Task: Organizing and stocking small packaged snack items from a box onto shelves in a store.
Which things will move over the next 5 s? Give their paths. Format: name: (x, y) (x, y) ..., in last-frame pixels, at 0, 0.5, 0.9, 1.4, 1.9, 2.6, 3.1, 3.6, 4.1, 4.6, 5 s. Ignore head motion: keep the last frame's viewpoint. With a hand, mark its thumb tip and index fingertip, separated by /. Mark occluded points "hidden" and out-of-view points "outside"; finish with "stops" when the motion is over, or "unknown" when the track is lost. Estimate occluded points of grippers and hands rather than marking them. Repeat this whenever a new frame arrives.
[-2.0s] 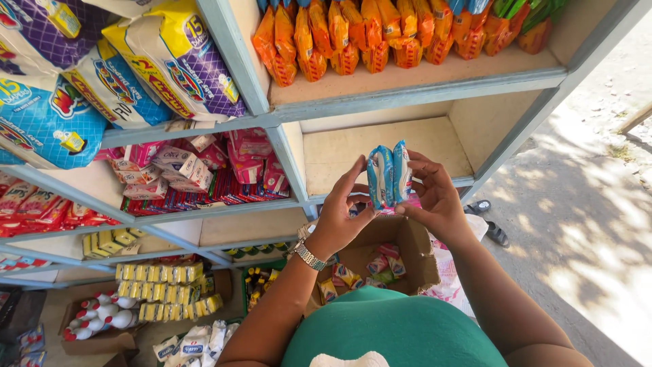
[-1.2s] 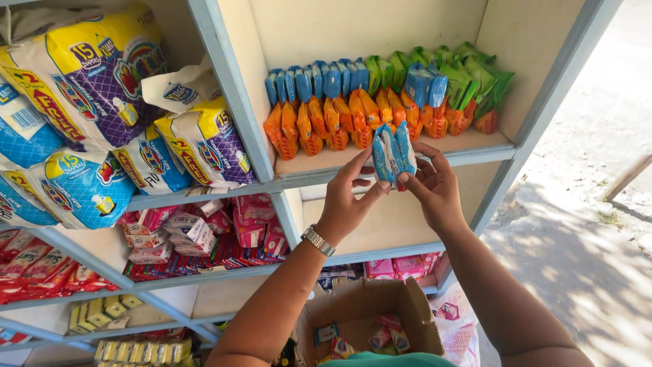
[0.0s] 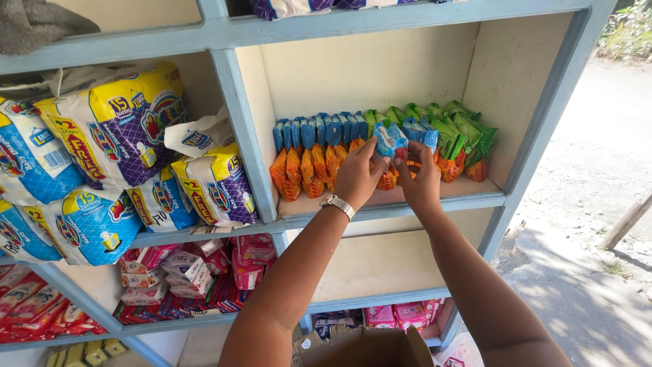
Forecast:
left hand: (389, 158)/(374, 134) (390, 163)/(381, 135) (390, 161)/(378, 136) (382, 159)/(374, 137) (382, 160)/(374, 137) (373, 188)/(375, 164) (360, 294)/(368, 277) outside/(334, 354) outside outside outside
right hand: (395, 159)/(409, 145) (399, 162)/(406, 159) (399, 167)/(402, 155) (396, 167)/(403, 149) (392, 172)/(400, 145) (393, 172)/(402, 159) (389, 233)/(401, 222) (371, 353)/(370, 328) outside outside outside

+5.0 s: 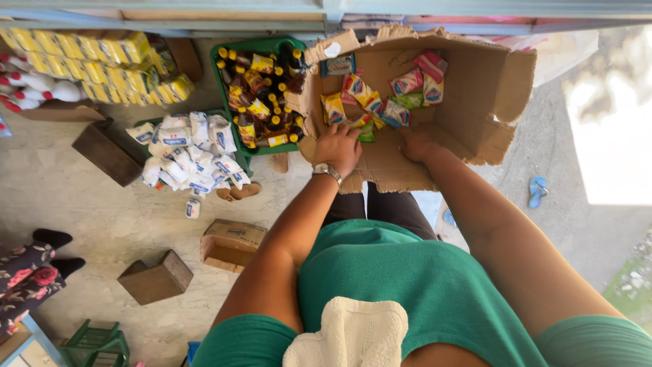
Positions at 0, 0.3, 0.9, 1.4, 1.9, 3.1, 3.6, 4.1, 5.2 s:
white and red soap sachet strip: (395, 114) (395, 114) (395, 108) hidden hidden (333, 120) (361, 122) (383, 138) (405, 146)
left hand: (358, 145)/(357, 132) (357, 146)/(357, 133) (363, 145)/(363, 134) (363, 146)/(364, 134) (363, 145)/(362, 135) (353, 151)/(351, 149) (354, 147)/(355, 127) (377, 161)/(377, 140) (380, 175)/(387, 153)
right hand: (397, 150)/(399, 128) (397, 136)/(396, 109) (396, 131)/(388, 105) (396, 132)/(400, 114) (379, 142)/(390, 127) (339, 118)/(338, 97) (358, 127)/(360, 116) (390, 128)/(388, 124) (443, 137)/(443, 120)

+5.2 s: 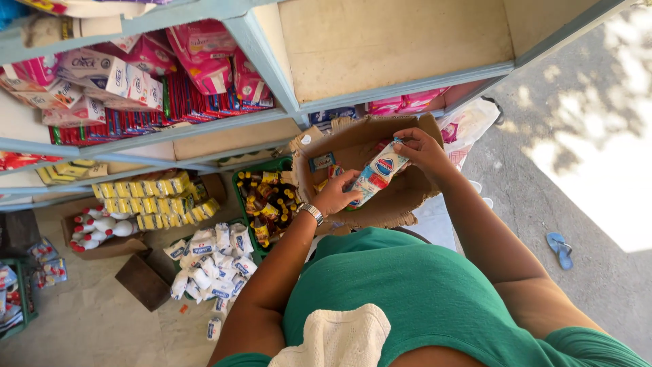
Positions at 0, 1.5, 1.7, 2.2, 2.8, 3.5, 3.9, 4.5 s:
white and red soap sachet strip: (379, 171) (375, 155) (379, 145) (407, 116) outside outside outside outside
left hand: (361, 194)/(364, 177) (365, 160)/(364, 149) (370, 162)/(366, 142) (391, 154)/(387, 114) (446, 25)/outside outside outside outside
right hand: (396, 147)/(395, 137) (379, 182)/(381, 148) (385, 180)/(390, 136) (420, 155)/(425, 103) (484, 20)/outside outside outside outside

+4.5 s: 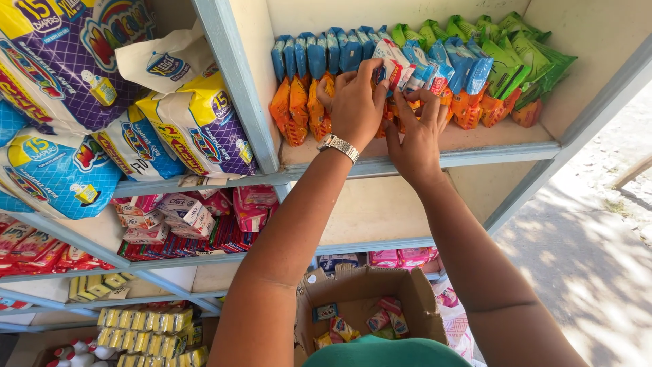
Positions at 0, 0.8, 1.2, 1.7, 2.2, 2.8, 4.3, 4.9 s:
yellow soap sachet strip: (324, 339) (324, 339) (324, 339) (324, 339) (324, 339) (324, 339) (375, 303) (366, 308)
left hand: (387, 80)/(381, 62) (371, 189)/(379, 167) (332, 291)/(338, 273) (319, 322)/(326, 312) (322, 324)/(326, 319) (326, 326)/(328, 323) (351, 315)/(348, 299) (341, 286)/(353, 290)
right hand: (389, 126)/(397, 92) (403, 158)/(417, 148) (371, 276)/(367, 266) (374, 308)/(370, 298) (362, 328)/(355, 320) (342, 335)/(341, 319) (360, 281)/(359, 272) (361, 294)/(354, 280)

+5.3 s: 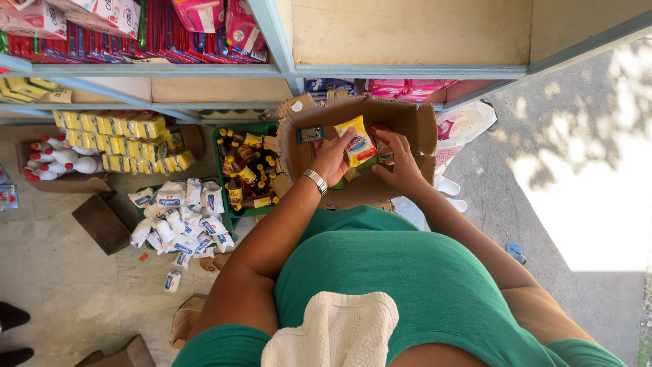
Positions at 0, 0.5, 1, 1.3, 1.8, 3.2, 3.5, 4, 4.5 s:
yellow soap sachet strip: (357, 142) (358, 145) (361, 150) (358, 149) (361, 145) (421, 99) (471, 22) outside hidden
left hand: (350, 130)/(357, 133) (344, 129)/(358, 133) (346, 136)/(363, 140) (341, 136)/(363, 138) (338, 133)/(349, 124) (392, 146)/(381, 71) (416, 99)/(404, 5) outside unknown
right hand: (375, 167)/(380, 132) (375, 171)/(372, 154) (382, 158)/(388, 133) (379, 160)/(377, 136) (376, 163)/(377, 132) (423, 142)/(449, 88) (451, 91)/(504, 7) outside unknown

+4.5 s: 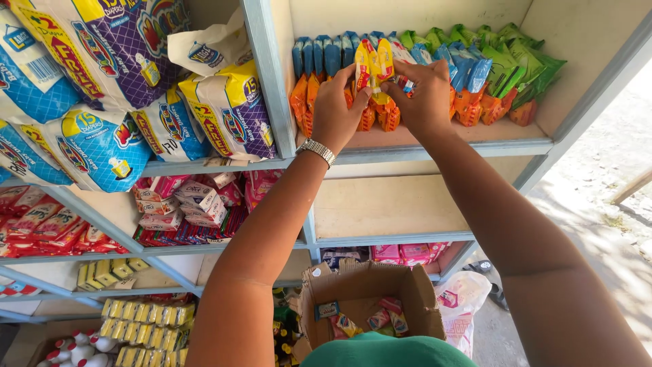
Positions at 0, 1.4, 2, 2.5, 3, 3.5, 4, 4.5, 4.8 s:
yellow soap sachet strip: (348, 326) (348, 326) (348, 326) (348, 326) (348, 326) (348, 326) (362, 310) (361, 320) (361, 326)
left hand: (370, 91)/(356, 66) (367, 79)/(353, 60) (371, 112)/(359, 69) (369, 245)/(378, 223) (337, 312)/(340, 300) (340, 322)/(336, 323) (333, 314)/(334, 312) (332, 321)/(332, 321) (331, 317)/(331, 317)
right hand: (383, 87)/(392, 60) (379, 81)/(393, 64) (386, 129)/(395, 105) (380, 246)/(379, 228) (382, 304)/(377, 291) (374, 314)/(370, 304) (344, 305)/(347, 281) (352, 333)/(348, 315) (349, 325)/(345, 323)

